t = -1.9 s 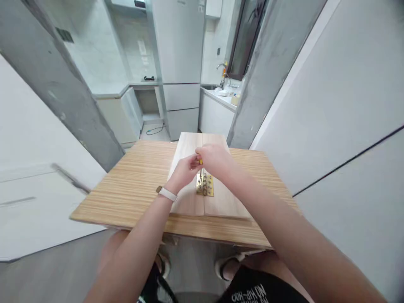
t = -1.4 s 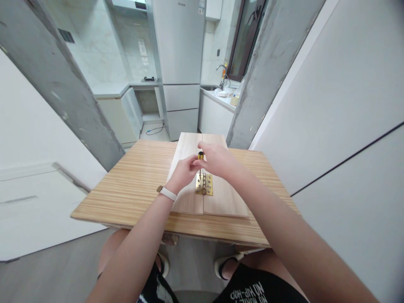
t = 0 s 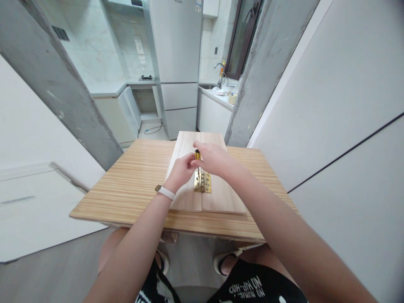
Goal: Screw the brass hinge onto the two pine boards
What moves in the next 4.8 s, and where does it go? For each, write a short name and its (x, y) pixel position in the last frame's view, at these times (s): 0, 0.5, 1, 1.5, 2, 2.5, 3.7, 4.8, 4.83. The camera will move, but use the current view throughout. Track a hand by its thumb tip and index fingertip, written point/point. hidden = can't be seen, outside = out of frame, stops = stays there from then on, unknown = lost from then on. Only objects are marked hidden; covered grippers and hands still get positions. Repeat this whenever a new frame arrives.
right hand: (194, 160)/(195, 152) (194, 151)/(201, 155) (195, 155)/(198, 159) (199, 159)/(194, 160) (194, 151)/(201, 154) (199, 155)/(199, 159) (197, 154)/(199, 158) (189, 154)/(200, 152) (190, 154)/(200, 152)

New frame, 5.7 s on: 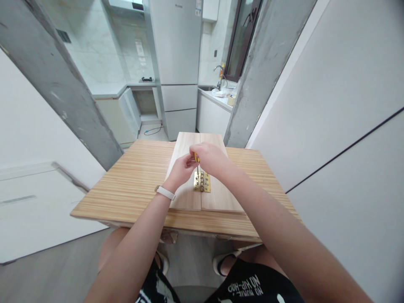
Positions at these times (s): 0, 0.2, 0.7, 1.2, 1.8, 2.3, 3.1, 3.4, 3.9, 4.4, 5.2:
left hand: (199, 164)/(200, 160) (196, 164)/(197, 163) (200, 165)/(199, 161) (201, 163)/(202, 159) (199, 164)/(197, 163) (202, 163)/(204, 158) (201, 164)/(203, 159) (201, 163)/(203, 158) (199, 164)/(199, 161) (201, 162)/(202, 158) (197, 173)/(199, 169)
right hand: (199, 158)/(194, 160) (193, 159)/(192, 151) (196, 152)/(200, 156) (200, 158)/(192, 158) (196, 153)/(199, 157) (201, 158)/(194, 158) (197, 153)/(198, 158) (199, 155)/(193, 154) (194, 152)/(200, 154) (200, 155)/(193, 154) (199, 154)/(195, 153)

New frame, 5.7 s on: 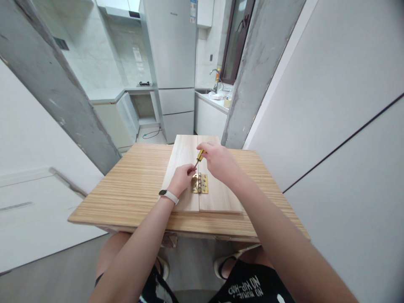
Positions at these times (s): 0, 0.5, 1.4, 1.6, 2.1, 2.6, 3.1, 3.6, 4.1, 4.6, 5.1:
yellow and black screwdriver: (198, 160) (221, 159) (214, 162) (214, 163) (206, 163) (206, 166) (206, 164) (208, 162) stops
left hand: (194, 172)/(197, 172) (184, 176)/(185, 175) (183, 177)/(185, 175) (183, 177)/(185, 175) (183, 177)/(185, 175) (183, 177)/(185, 175) (200, 170)/(201, 164) (209, 166)/(214, 161) (208, 166)/(212, 159) (210, 165)/(212, 158) (208, 166)/(210, 165)
right hand: (206, 155)/(197, 152) (228, 157)/(233, 150) (218, 148)/(220, 155) (218, 151)/(219, 157) (204, 149)/(205, 157) (207, 147)/(211, 156) (206, 147)/(205, 157) (208, 154)/(213, 151) (207, 155)/(212, 158) (213, 158)/(209, 158) (203, 159)/(206, 152)

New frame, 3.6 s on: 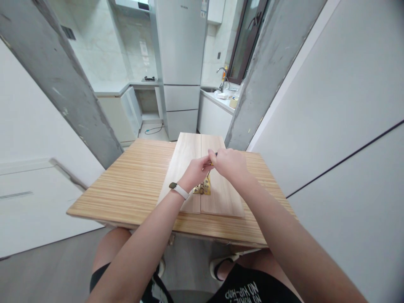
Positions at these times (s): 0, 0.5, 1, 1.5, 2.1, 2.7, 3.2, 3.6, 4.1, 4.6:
left hand: (213, 166)/(219, 161) (212, 167)/(217, 160) (214, 166)/(216, 158) (212, 166)/(213, 165) (213, 167)/(213, 164) (213, 166)/(217, 161) (213, 166)/(212, 163) (213, 166)/(211, 161) (212, 166)/(216, 159) (213, 165)/(210, 163)
right hand: (212, 155)/(217, 152) (211, 155)/(217, 158) (218, 159)/(214, 159) (208, 159)/(211, 152) (210, 156)/(215, 157) (217, 160)/(211, 161) (208, 153)/(216, 156) (210, 154)/(213, 160) (216, 158)/(208, 157) (208, 153)/(216, 156)

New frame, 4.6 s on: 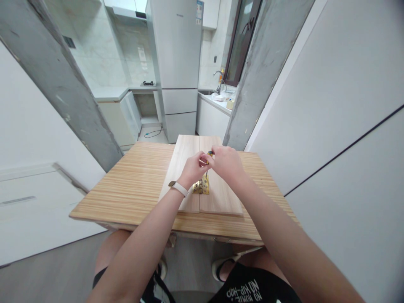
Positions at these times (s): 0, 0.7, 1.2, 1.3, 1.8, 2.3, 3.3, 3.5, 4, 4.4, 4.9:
left hand: (211, 165)/(208, 163) (210, 165)/(215, 156) (212, 165)/(210, 161) (212, 166)/(210, 162) (210, 165)/(214, 157) (210, 164)/(206, 163) (210, 164)/(211, 161) (212, 165)/(209, 163) (211, 165)/(215, 160) (211, 165)/(210, 163) (213, 167)/(213, 162)
right hand: (205, 154)/(213, 156) (213, 156)/(207, 157) (208, 153)/(213, 154) (209, 152)/(213, 155) (213, 155)/(206, 154) (205, 155)/(211, 150) (208, 159)/(207, 149) (207, 154)/(212, 153) (212, 155)/(207, 154) (207, 157)/(208, 149) (209, 154)/(210, 159)

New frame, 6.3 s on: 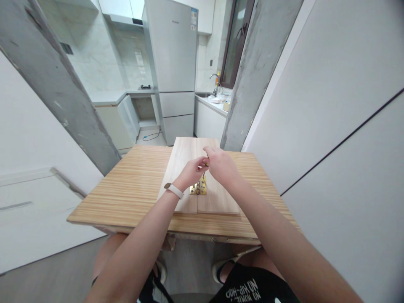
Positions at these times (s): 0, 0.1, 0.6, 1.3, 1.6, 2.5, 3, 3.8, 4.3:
yellow and black screwdriver: (206, 165) (206, 166) (207, 162) (206, 163) (205, 166) (225, 167) (235, 177) (218, 175) (199, 167)
small metal screw: hidden hidden (204, 176) hidden hidden hidden (188, 179) (183, 178) (183, 178)
left hand: (207, 167)/(212, 163) (207, 168)/(212, 163) (207, 167)/(206, 166) (203, 176)/(206, 172) (203, 175)/(206, 175) (205, 176)/(210, 180) (191, 171)/(191, 172) (180, 181)/(182, 177) (179, 185)/(181, 179)
right hand: (208, 158)/(202, 152) (210, 160)/(201, 151) (205, 159)/(204, 150) (209, 161)/(202, 154) (212, 165)/(202, 158) (236, 167)/(229, 159) (245, 180)/(242, 172) (228, 162)/(226, 163) (203, 146)/(204, 159)

